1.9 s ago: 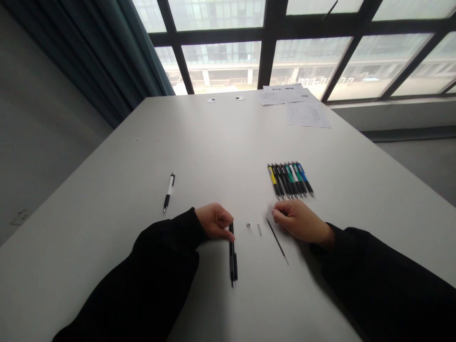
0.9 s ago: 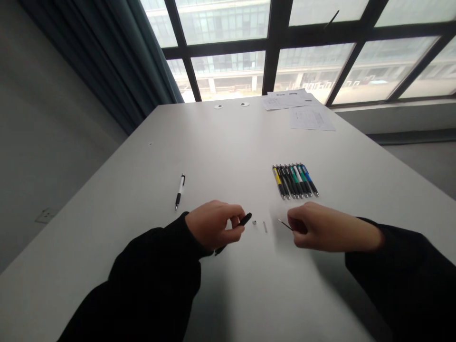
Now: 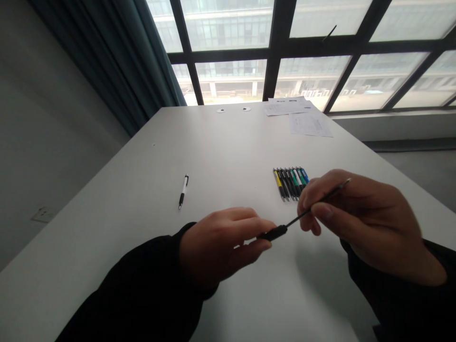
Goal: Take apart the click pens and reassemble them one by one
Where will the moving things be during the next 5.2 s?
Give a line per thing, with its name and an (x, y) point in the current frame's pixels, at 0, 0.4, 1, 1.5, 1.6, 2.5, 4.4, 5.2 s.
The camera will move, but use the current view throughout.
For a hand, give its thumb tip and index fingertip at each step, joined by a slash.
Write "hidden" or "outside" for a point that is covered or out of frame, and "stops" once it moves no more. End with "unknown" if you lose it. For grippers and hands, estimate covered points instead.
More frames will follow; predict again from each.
black click pen: (262, 237) (262, 232) (258, 217) (254, 219) (254, 220) (268, 230) (266, 234) (271, 228)
small pen spring: (267, 227) (267, 227) (267, 227) (273, 225) (274, 224) (295, 213) (281, 207) hidden
silver pen tip cone: (257, 224) (257, 224) (257, 224) (257, 224) (257, 224) hidden hidden (293, 215)
left hand: (267, 244)/(276, 239) (267, 239)/(274, 234) (263, 223)/(260, 219) (259, 213)/(261, 211) (258, 212)/(262, 209) (267, 234)/(276, 235) (275, 236)/(273, 229) (276, 238)/(268, 233)
right hand: (308, 209)/(306, 213) (292, 222)/(291, 222) (276, 217)/(274, 210) (273, 232)/(271, 230) (276, 230)/(272, 229) (309, 223)/(306, 220) (264, 227)/(261, 230) (299, 221)/(293, 209)

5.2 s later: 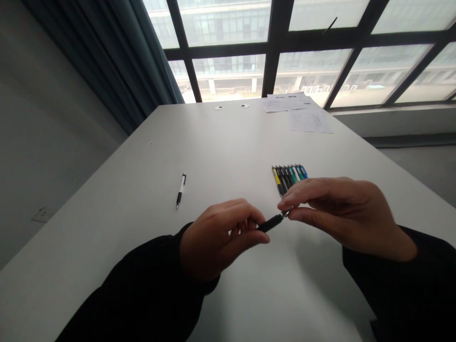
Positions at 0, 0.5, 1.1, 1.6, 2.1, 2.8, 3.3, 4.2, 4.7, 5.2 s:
black click pen: (264, 227) (259, 224) (261, 226) (257, 225) (254, 215) (244, 196) hidden (226, 223) (248, 196) (269, 179)
silver pen tip cone: (286, 213) (286, 209) (283, 214) (280, 220) (280, 213) hidden hidden hidden hidden hidden
left hand: (269, 237)/(262, 232) (267, 229)/(262, 227) (266, 233)/(263, 230) (263, 230)/(260, 228) (258, 217)/(260, 217) (247, 202)/(243, 163) (261, 243)/(241, 166) (267, 236)/(253, 185) (246, 193)/(224, 171) (247, 208)/(246, 204)
right hand: (291, 220)/(285, 207) (293, 213)/(287, 201) (286, 219)/(281, 212) (281, 227)/(286, 225) (279, 228)/(288, 226) (261, 233)/(254, 262) (250, 265)/(240, 279) (244, 273)/(247, 284) (255, 218)/(261, 228) (277, 198)/(281, 207)

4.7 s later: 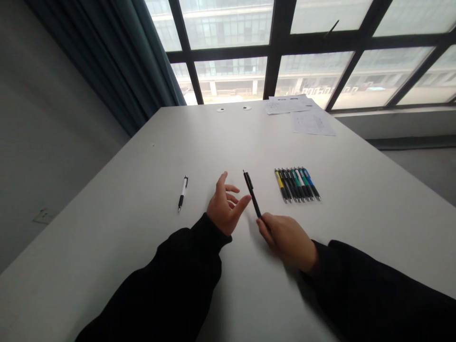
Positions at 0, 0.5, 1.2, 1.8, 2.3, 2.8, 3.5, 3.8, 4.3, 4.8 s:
black click pen: (254, 199) (274, 183) stops
white click pen with black grip: (183, 194) (183, 194) (183, 194) (183, 194) (193, 191) (259, 199) (264, 185) (266, 187) (267, 190) (268, 191)
left hand: (250, 197)/(227, 174) (250, 211)/(249, 207) (251, 212)/(250, 211) (250, 210)/(248, 212) (195, 193)/(187, 195) (243, 206)/(250, 202) (231, 188)/(229, 182) (230, 188)/(227, 186) (229, 189)/(228, 191) (229, 188)/(227, 198)
right hand: (259, 222)/(265, 232) (281, 201)/(285, 210) (280, 199)/(285, 210) (278, 201)/(283, 210) (277, 202)/(284, 213) (288, 204)/(284, 195) (308, 193)/(300, 192) (311, 192)/(306, 199) (316, 190)/(317, 210) (316, 189)/(322, 215)

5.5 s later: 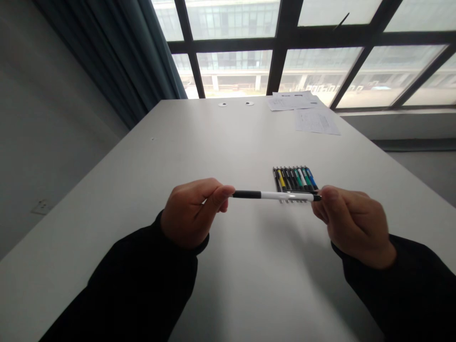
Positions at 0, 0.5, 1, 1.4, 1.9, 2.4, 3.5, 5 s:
white click pen with black grip: (274, 196) (273, 198) (270, 222) (268, 223) (257, 241) (258, 241) (255, 240) (253, 233)
silver pen tip cone: hidden hidden (288, 219) (281, 221) (275, 223) (270, 224) (275, 218) (276, 225)
thin ink refill: hidden hidden hidden hidden hidden hidden (268, 226) (263, 215)
left hand: (228, 186)/(223, 213) (225, 185)/(221, 218) (273, 229)/(280, 217) (271, 227)/(268, 220) (268, 223)/(272, 227) (266, 221)/(266, 240) (267, 223)/(254, 246) (264, 214)/(259, 231)
right hand: (322, 193)/(334, 222) (321, 194)/(323, 224) (266, 251)/(269, 244) (277, 220)/(280, 231) (271, 219)/(269, 209) (269, 229)/(268, 222) (273, 223)/(271, 222) (286, 216)/(289, 219)

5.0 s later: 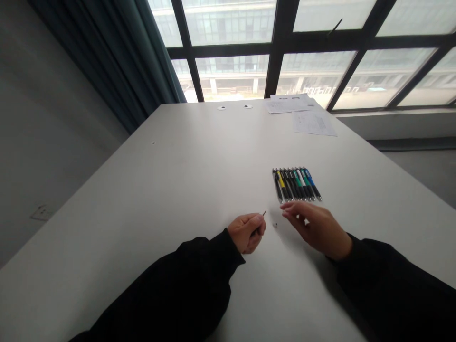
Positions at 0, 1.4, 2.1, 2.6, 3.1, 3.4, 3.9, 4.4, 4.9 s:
white click pen with black grip: (254, 233) (259, 230) (260, 230) (281, 251) (254, 234) (257, 244) (261, 250) stops
thin ink refill: (264, 215) (269, 213) (270, 213) (295, 234) (315, 243) (309, 247) (309, 243) stops
left hand: (265, 214)/(260, 230) (270, 214)/(264, 231) (271, 213)/(264, 231) (289, 233)/(283, 259) (257, 201)/(254, 202) (269, 225)/(264, 218) (271, 226)/(263, 223) (272, 261)/(264, 237) (255, 217)/(234, 227)
right hand: (286, 216)/(289, 219) (297, 236)/(291, 227) (297, 234)/(290, 225) (309, 222)/(303, 224) (299, 216)/(312, 227) (296, 220)/(308, 229) (296, 218)/(309, 229) (308, 206)/(326, 220) (311, 201)/(323, 219)

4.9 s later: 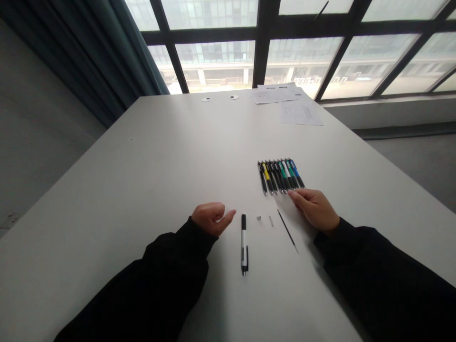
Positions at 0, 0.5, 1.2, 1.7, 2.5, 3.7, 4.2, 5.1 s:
white click pen with black grip: (244, 244) (244, 244) (244, 244) (244, 244) (244, 244) (233, 230) (232, 237) (238, 245)
thin ink refill: (287, 230) (287, 230) (287, 230) (287, 230) (287, 230) (284, 220) (263, 202) (251, 206)
left hand: (234, 211)/(212, 223) (224, 213)/(210, 221) (224, 214)/(211, 221) (224, 214)/(211, 221) (225, 214)/(211, 221) (240, 224)/(235, 223) (238, 230)/(248, 222) (243, 235)/(253, 231)
right hand: (289, 191)/(301, 208) (289, 191)/(301, 207) (288, 193)/(300, 209) (287, 193)/(299, 208) (287, 195)/(299, 210) (290, 223)/(294, 229) (261, 205)/(273, 206) (247, 215)/(246, 213)

